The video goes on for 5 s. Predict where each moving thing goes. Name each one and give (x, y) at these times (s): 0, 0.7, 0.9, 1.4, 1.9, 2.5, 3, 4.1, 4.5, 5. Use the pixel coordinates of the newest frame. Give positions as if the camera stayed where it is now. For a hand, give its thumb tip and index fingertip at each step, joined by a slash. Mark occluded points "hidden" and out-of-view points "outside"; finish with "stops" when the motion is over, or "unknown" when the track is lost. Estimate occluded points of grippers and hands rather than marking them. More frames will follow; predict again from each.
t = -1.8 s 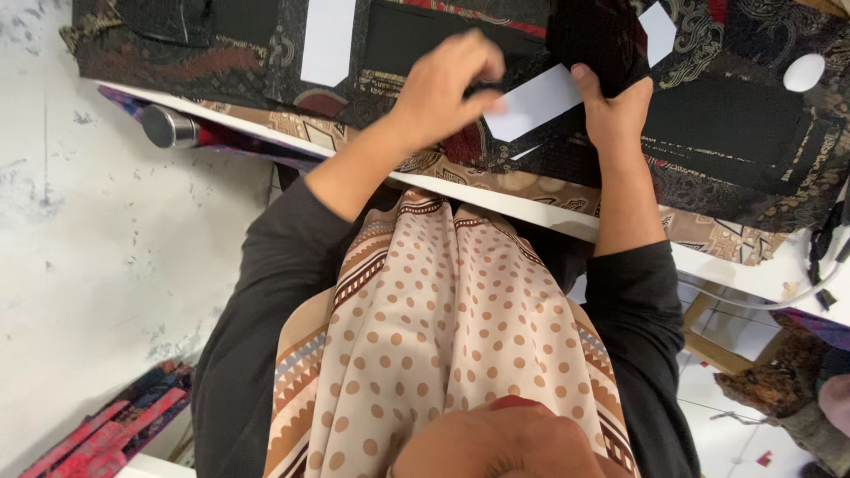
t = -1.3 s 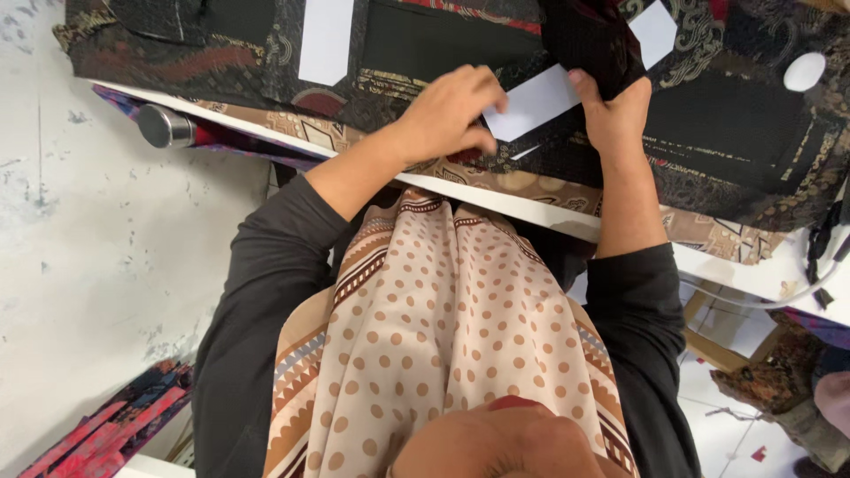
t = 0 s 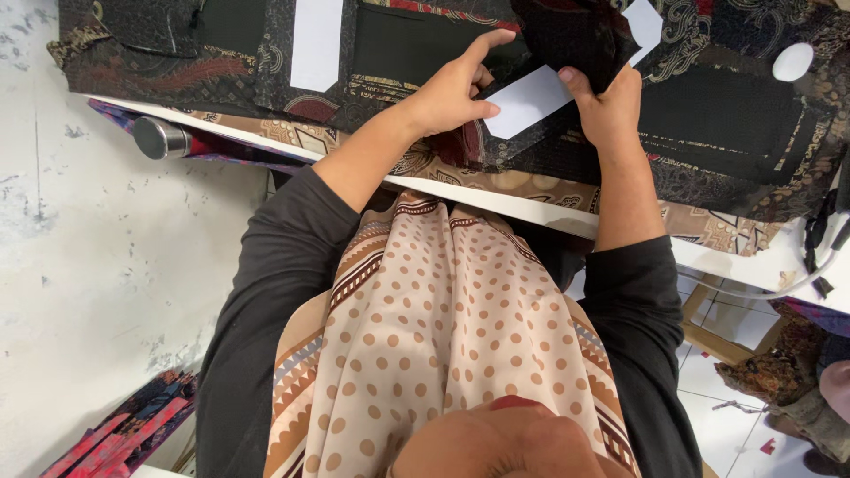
stack of batik collar pieces with white interfacing: (575, 74) (576, 72) (578, 76) (576, 79) (568, 86) (575, 85) (570, 80) (577, 75) (579, 87) (584, 92)
left hand: (494, 114)/(507, 39) (512, 91)/(509, 62) (503, 110)/(512, 56) (515, 104)/(514, 40) (528, 59)/(517, 9) (487, 123)/(472, 102) (511, 45)/(517, 48) (524, 90)/(524, 47) (536, 75)/(543, 70) (510, 132)/(498, 95)
right hand: (561, 70)/(579, 63) (569, 85)/(571, 66) (579, 58)/(582, 71) (584, 55)/(587, 52) (578, 74)/(582, 56) (578, 69)/(596, 76) (544, 116)/(559, 67) (567, 69)/(584, 70) (562, 89)/(581, 64) (591, 69)/(597, 65)

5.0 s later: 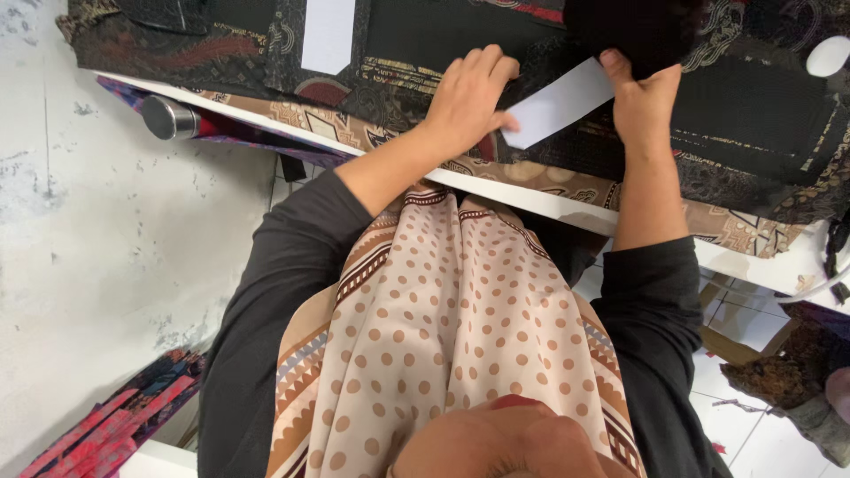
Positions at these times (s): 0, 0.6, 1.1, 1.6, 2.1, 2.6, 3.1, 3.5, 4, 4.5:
stack of batik collar pieces with white interfacing: (598, 74) (590, 66) (600, 60) (591, 56) (586, 54) (586, 53) (591, 56) (589, 55) (583, 65) (582, 65)
left hand: (518, 117)/(506, 77) (537, 40)/outside (510, 98)/(500, 78) (534, 34)/outside (486, 58)/(488, 41) (519, 29)/outside (505, 53)/(488, 45) (522, 47)/outside (469, 100)/(452, 87) (474, 88)/(470, 59)
right hand: (606, 49)/(613, 45) (566, 85)/(595, 42) (610, 48)/(619, 40) (562, 91)/(583, 40) (580, 69)/(568, 35) (552, 80)/(565, 36) (579, 52)/(588, 27) (561, 78)/(568, 39) (608, 51)/(615, 35) (575, 57)/(588, 25)

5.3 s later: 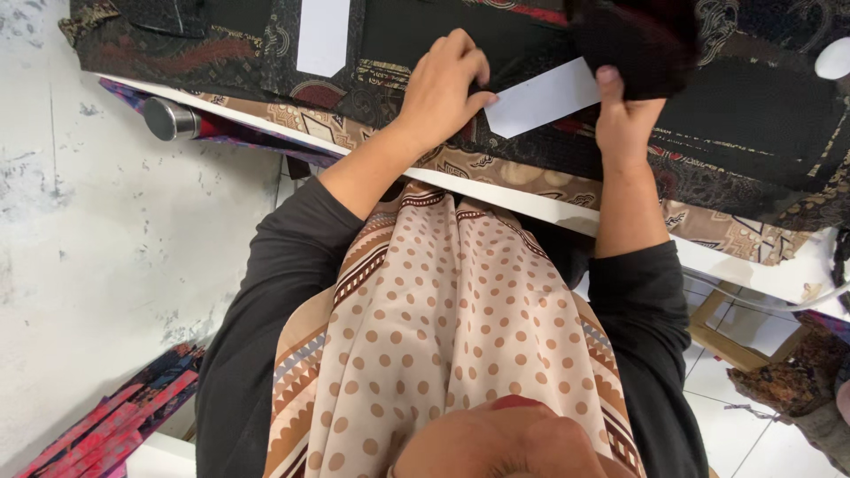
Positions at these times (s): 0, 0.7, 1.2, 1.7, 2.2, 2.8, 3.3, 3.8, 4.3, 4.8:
stack of batik collar pieces with white interfacing: (590, 77) (551, 93) (546, 100) (461, 173) (460, 185) (490, 173) (517, 198) (503, 310) (400, 225) (599, 93)
stack of batik collar pieces with white interfacing: (324, 23) (324, 23) (324, 23) (324, 23) (324, 23) (324, 23) (324, 23) (324, 23) (324, 23) outside
left hand: (493, 91)/(481, 69) (457, 96)/(468, 72) (442, 98)/(434, 51) (410, 133)/(376, 61) (393, 133)/(378, 109) (414, 125)/(384, 76) (430, 157)/(420, 120) (505, 236)/(523, 175) (485, 216)/(494, 156) outside
right hand: (603, 69)/(608, 52) (541, 115)/(522, 81) (527, 140)/(517, 66) (575, 119)/(566, 93) (635, 137)/(643, 99) (647, 133)/(690, 69) (643, 149)/(668, 121) (616, 196)/(706, 165) (486, 206)/(517, 143) (611, 113)/(666, 62)

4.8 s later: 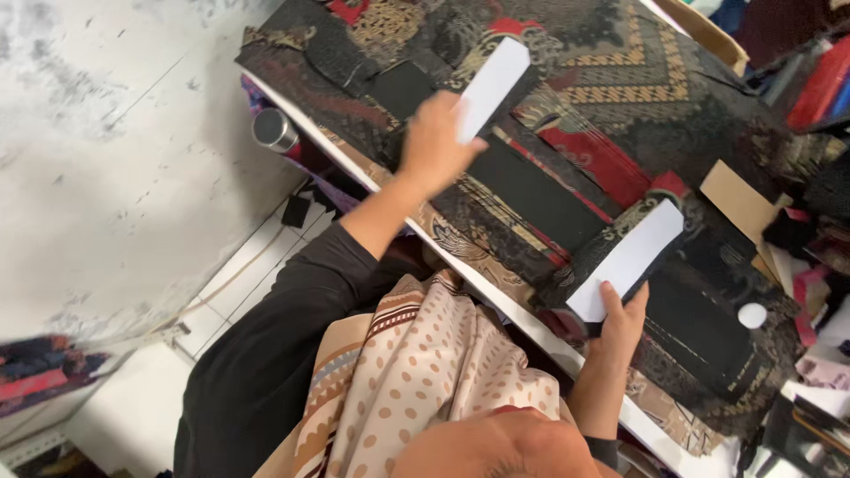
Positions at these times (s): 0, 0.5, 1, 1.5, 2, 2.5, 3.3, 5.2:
stack of batik collar pieces with white interfacing: (622, 260) (624, 267) (622, 271) (636, 248) stops
stack of batik collar pieces with white interfacing: (483, 96) (473, 113) (468, 99) stops
rolled bundle of dark batik fabric with tag: hidden hidden hidden outside outside outside (833, 379) outside
left hand: (483, 149)/(467, 110) (461, 138)/(444, 95) (630, 382)/(616, 346) outside outside outside (630, 335)/(676, 311) (496, 184)/(516, 142)
right hand: (609, 286)/(644, 270) (619, 294)/(649, 276) (624, 299)/(651, 286) (644, 303)/(674, 292) outside outside (646, 383)/(696, 372) outside

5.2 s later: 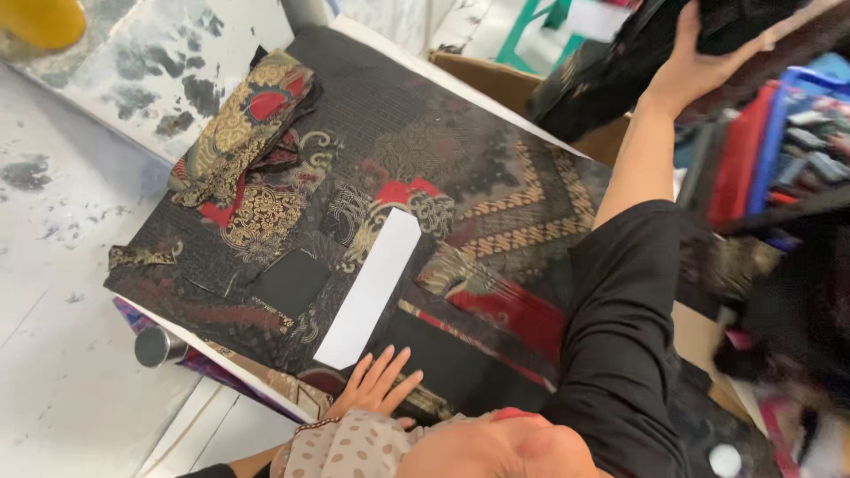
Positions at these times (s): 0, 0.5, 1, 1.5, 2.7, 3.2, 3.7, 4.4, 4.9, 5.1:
stack of batik collar pieces with white interfacing: (598, 408) (598, 408) (598, 408) (598, 408) (598, 408) (610, 411) (580, 380) (607, 376) stops
stack of batik collar pieces with white interfacing: (368, 288) (368, 288) (368, 288) (368, 288) (368, 288) (368, 288) (354, 286) (361, 277) (429, 316) (468, 346)
small round white object: (725, 461) (725, 461) (725, 461) (725, 461) (771, 413) (726, 404) stops
left hand: (413, 421)/(420, 370) (426, 423)/(436, 381) (444, 412)/(445, 370) (422, 410)/(425, 373) (420, 429)/(421, 384) (420, 441)/(425, 404) (333, 314)/(306, 294) (344, 304)/(319, 292) (382, 377)/(367, 327) (432, 387)/(420, 334)
right hand: (701, 6)/(785, 17) (614, 121)/(634, 103) unknown

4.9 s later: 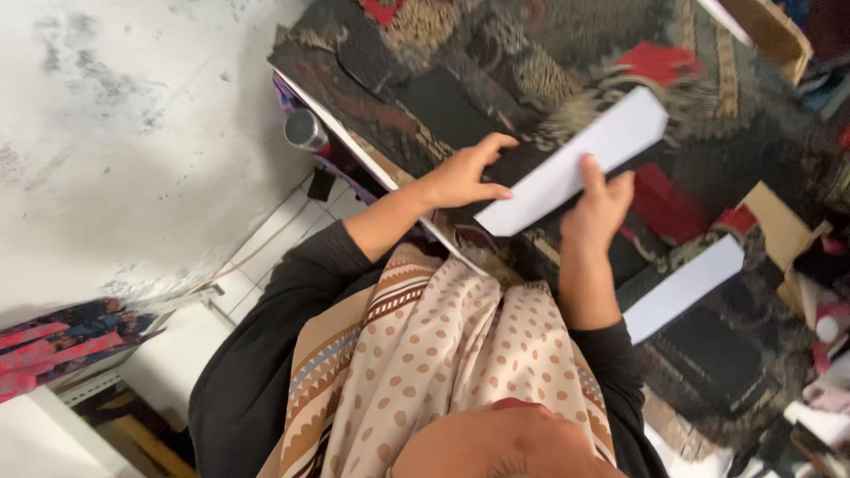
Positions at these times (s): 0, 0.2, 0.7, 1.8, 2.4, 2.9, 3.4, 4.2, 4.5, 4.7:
stack of batik collar pieces with white interfacing: (571, 161) (589, 207) (603, 200) (609, 206) (618, 212) (611, 211) (616, 203) (603, 208) stops
single batik collar piece with white interfacing: hidden hidden hidden (621, 204) (650, 279) (723, 299) stops
left hand: (511, 196)/(511, 146) (542, 228)/(551, 177) (552, 231)/(561, 183) (578, 200)/(564, 200) (591, 306)/(635, 249) (529, 254)/(570, 210) (572, 235)/(608, 180) (533, 258)/(581, 183) (567, 223)/(596, 166) (570, 242)/(589, 153)
right hand: (584, 159)/(601, 146) (609, 212)/(662, 196) (547, 261)/(582, 201) (593, 246)/(582, 212) (656, 276)/(662, 268) (628, 251)/(660, 227) (596, 225)/(602, 203) (590, 219)/(597, 210) (579, 258)/(589, 212) (589, 233)/(599, 206)

